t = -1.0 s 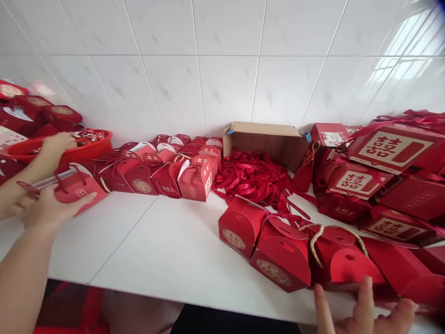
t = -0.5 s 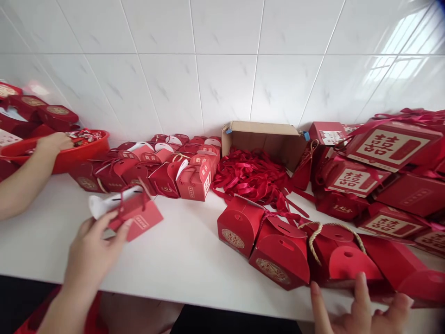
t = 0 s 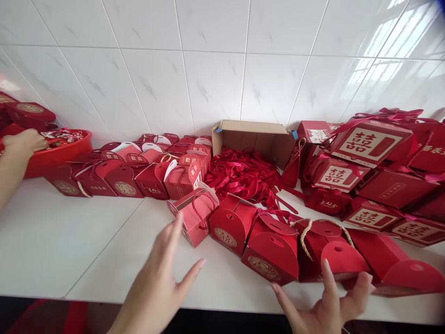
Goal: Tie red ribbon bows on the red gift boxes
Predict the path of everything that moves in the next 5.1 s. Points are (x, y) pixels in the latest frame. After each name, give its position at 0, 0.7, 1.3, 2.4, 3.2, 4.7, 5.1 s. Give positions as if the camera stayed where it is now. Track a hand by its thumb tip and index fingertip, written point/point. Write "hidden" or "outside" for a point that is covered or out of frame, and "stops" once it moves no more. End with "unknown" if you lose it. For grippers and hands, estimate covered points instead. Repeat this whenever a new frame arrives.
light red gift box with red cord handle: (195, 215) (199, 204) (210, 220) (261, 237) (301, 252) (334, 249) (333, 246)
red gift box with round gold emblem: (232, 225) (231, 222) (249, 232) (305, 243) (354, 253) (385, 249) (386, 246)
red gift box with round gold emblem: (271, 250) (271, 250) (298, 243) (358, 254) (410, 260) outside outside
red gift box with gold rope handle: (330, 252) (330, 247) (344, 245) (398, 250) outside hidden hidden
red gift box with open rounded flaps: (393, 265) (393, 265) (393, 265) outside outside hidden hidden
left hand: (197, 249)/(181, 211) (196, 215)/(186, 187) (212, 234)/(204, 201) (260, 259)/(242, 218) (293, 284)/(274, 231) (321, 305)/(310, 248) (300, 305)/(291, 241)

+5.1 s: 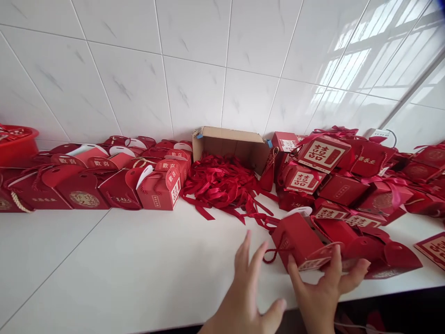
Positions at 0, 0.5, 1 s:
light red gift box with red cord handle: (302, 244) (307, 242) (311, 240)
left hand: (276, 305)/(268, 244) (179, 269)/(178, 244) (181, 274)/(182, 251)

